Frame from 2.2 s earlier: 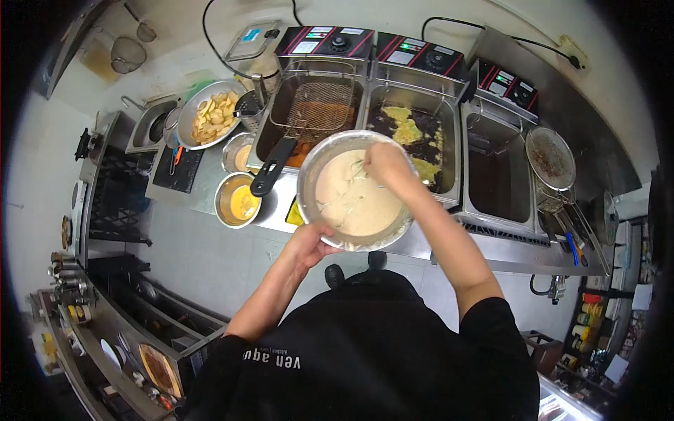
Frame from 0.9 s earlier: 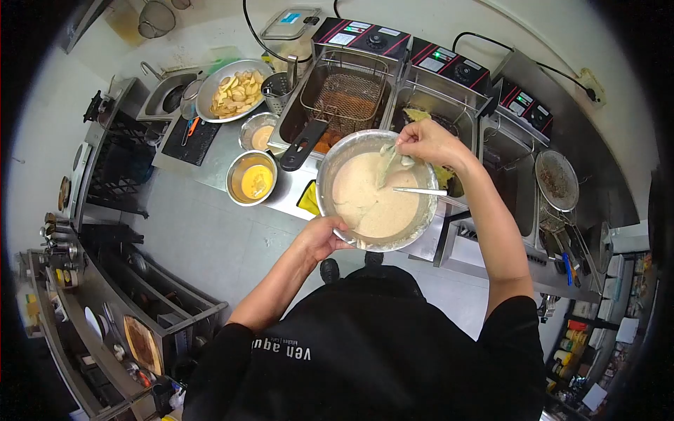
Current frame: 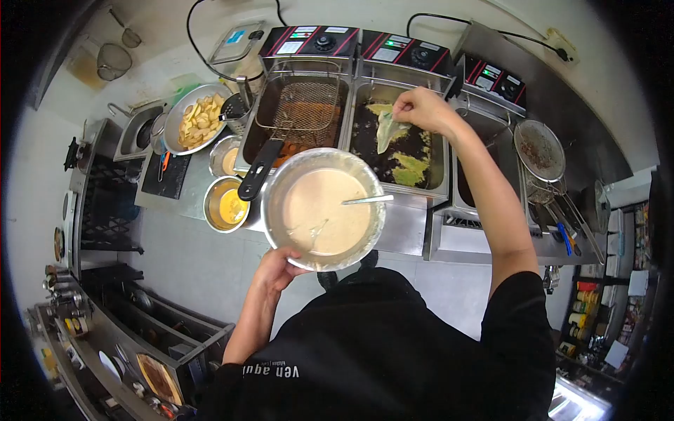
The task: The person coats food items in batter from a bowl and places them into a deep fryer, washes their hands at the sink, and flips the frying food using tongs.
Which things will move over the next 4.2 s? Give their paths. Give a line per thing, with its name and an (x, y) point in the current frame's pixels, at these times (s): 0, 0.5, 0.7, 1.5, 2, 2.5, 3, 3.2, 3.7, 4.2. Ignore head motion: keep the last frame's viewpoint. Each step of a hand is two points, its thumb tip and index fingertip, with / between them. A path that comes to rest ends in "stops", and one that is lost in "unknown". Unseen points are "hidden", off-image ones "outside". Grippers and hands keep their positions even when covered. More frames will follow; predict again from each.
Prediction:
steel bowl of batter: (323, 209) (312, 215) (324, 207) (332, 204) (316, 216) (330, 213) (341, 211) (341, 210) (341, 202) (343, 199)
batter-coated green leaf: (388, 131) (379, 157) stops
batter-coated green leaf: hidden hidden hidden (319, 226) (302, 233) (314, 231) (336, 194) (333, 191) (354, 170) (376, 132)
left hand: (298, 252)/(304, 241) (289, 258)/(293, 248) (299, 251)/(304, 241) (307, 248)/(313, 237) (295, 261)/(299, 251) (305, 257)/(309, 244) (314, 254)/(319, 240) (314, 253)/(320, 240) (313, 246)/(321, 232) (316, 242)/(321, 230)
right hand: (397, 119)/(398, 114) (374, 144)/(372, 136) (370, 130)/(370, 123) (342, 213)/(341, 214) (320, 230)/(321, 226) (333, 220)/(335, 219) (344, 194)/(346, 190) (342, 190)/(344, 187) (356, 161)/(356, 158) (385, 119)/(387, 113)

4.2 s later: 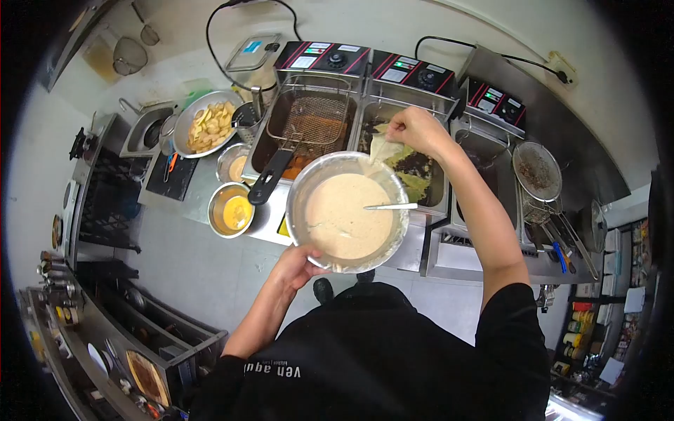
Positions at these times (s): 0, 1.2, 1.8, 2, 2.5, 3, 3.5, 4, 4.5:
steel bowl of batter: (348, 212) (351, 208) (353, 208) (352, 211) (351, 213) (344, 216) (323, 224) (339, 218) (354, 209)
batter-coated green leaf: (382, 149) hidden hidden hidden (395, 173) (395, 173) (395, 173) hidden hidden
batter-coated green leaf: hidden (356, 226) (345, 227) (341, 223) (342, 222) (345, 222) (333, 225) (349, 222) (364, 217)
left hand: (319, 251)/(324, 240) (327, 247)/(331, 236) (327, 247)/(333, 238) (325, 250)/(331, 239) (324, 253)/(329, 243) (319, 256)/(323, 246) (302, 266)/(305, 256) (314, 258)/(316, 246) (329, 248)/(332, 235)
right hand: (392, 137)/(394, 132) (368, 218)/(371, 215) (358, 233)/(365, 230) (356, 227)/(359, 225) (356, 225)/(356, 222) (357, 223)/(355, 213) (348, 225)/(346, 218) (361, 220)/(362, 217) (374, 214)/(373, 214)

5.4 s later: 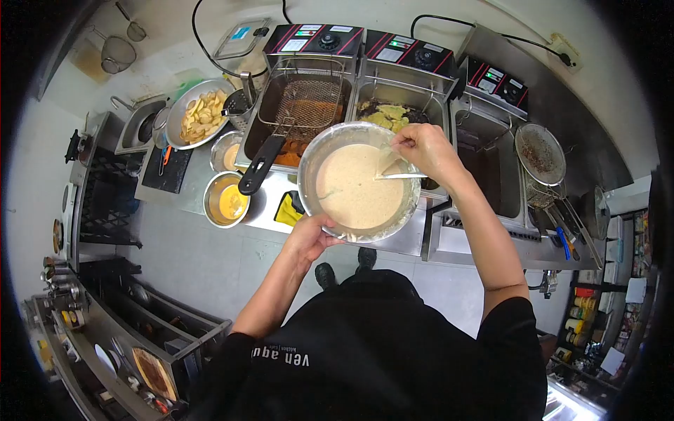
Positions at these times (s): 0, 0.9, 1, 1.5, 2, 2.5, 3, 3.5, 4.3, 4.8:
steel bowl of batter: (359, 182) (344, 178) (344, 178) (344, 178) (344, 178) (344, 177) (345, 177) (345, 177) (343, 177) (345, 184)
batter-coated green leaf: (388, 160) (428, 128) (422, 135) (422, 147) stops
left hand: (332, 221)/(336, 210) (319, 220)/(323, 209) (318, 220)/(322, 209) (318, 219)/(322, 209) (319, 219)/(324, 209) (320, 219)/(324, 209) (321, 218)/(324, 208) (320, 218)/(323, 208) (321, 218)/(324, 208) (323, 227)/(327, 215)
right hand: (401, 149)/(398, 142) (435, 124)/(432, 122) (432, 125)/(429, 125) (444, 107)/(443, 108) (439, 112)/(434, 109) (450, 113)/(449, 111) (443, 112)/(444, 111) (447, 112)/(447, 110) (380, 155)/(378, 149) (336, 187)/(347, 187)

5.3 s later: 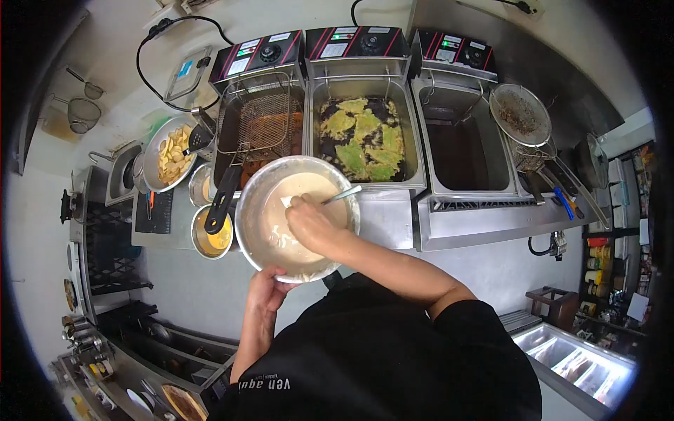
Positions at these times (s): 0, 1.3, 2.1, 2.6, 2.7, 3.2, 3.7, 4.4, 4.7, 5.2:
batter-coated green leaf: (285, 214) (306, 217) (290, 223) (296, 214) (294, 213) (296, 213) (304, 224) (290, 240) (295, 240) (282, 227)
right hand: (296, 220)/(297, 218) (318, 214)/(320, 212) (300, 220)/(300, 218) (302, 205)/(305, 205) (302, 206)/(305, 207) (305, 209)/(306, 208) (311, 217)/(304, 215) (311, 233)/(309, 230) (312, 241)/(311, 238) (294, 216)/(292, 210)

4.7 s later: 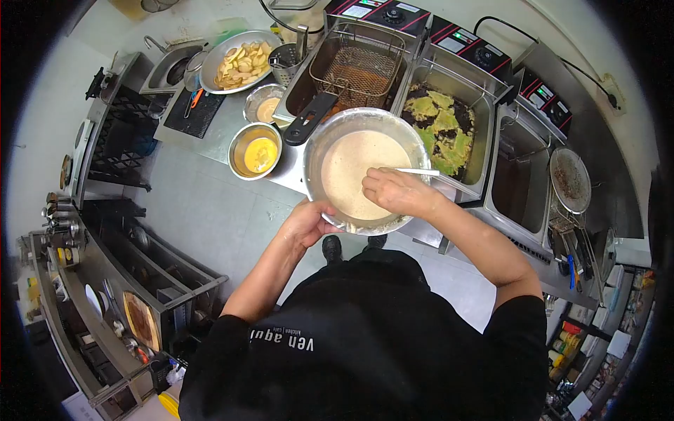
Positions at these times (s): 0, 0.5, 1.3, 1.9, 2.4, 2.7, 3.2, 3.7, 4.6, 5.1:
steel bowl of batter: (368, 171) (371, 171) (361, 167) (328, 178) (332, 178) (332, 178) (333, 180) (334, 177) (320, 189) (201, 193)
batter-coated green leaf: (365, 189) (377, 170) (430, 116) (407, 136) (419, 139) (419, 139) (419, 139) (419, 139) hidden hidden
left hand: (333, 208)/(339, 196) (337, 207)/(342, 195) (327, 204)/(330, 195) (301, 220)/(304, 211) (303, 220)/(307, 208) (302, 220)/(307, 210) (304, 222)/(307, 214) (306, 221)/(309, 212) (302, 234)/(305, 223) (189, 229)/(198, 216)
right hand: (379, 198)/(378, 195) (389, 165)/(386, 159) (438, 111)/(435, 104) (417, 136)/(416, 135) (478, 125)/(476, 119) (488, 133)/(486, 128) (484, 133)/(480, 125) (484, 130)/(480, 121) (327, 211)/(313, 204) (194, 198)/(195, 193)

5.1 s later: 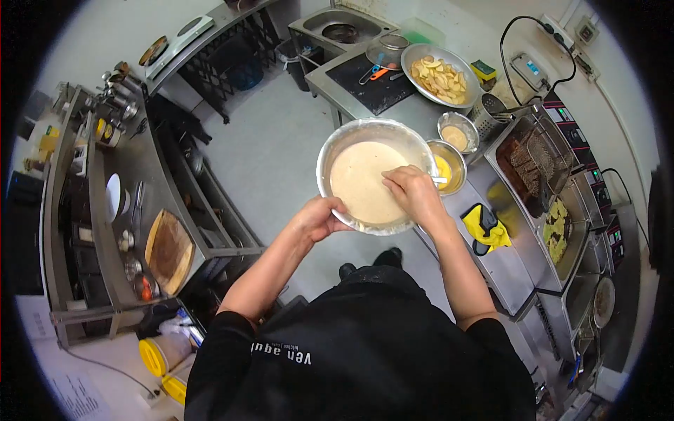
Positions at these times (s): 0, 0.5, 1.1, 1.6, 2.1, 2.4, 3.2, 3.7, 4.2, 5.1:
steel bowl of batter: (377, 177) (380, 122) (396, 110) stops
left hand: (348, 207)/(355, 197) (348, 132)/(357, 132) (370, 104)/(377, 113) (350, 37)/(351, 42) outside outside (332, 5)/(334, 8) (335, 10)/(339, 12) (340, 5)/(336, 10) (334, 7)/(339, 6)
right hand: (390, 183)/(390, 178) (377, 118)/(377, 112) (401, 106)/(403, 102) (358, 33)/(363, 33) outside/(330, 1) (328, 2)/(328, 3) (332, 2)/(330, 4) (336, 15)/(335, 18) (333, 8)/(329, 10) (323, 3)/(327, 8)

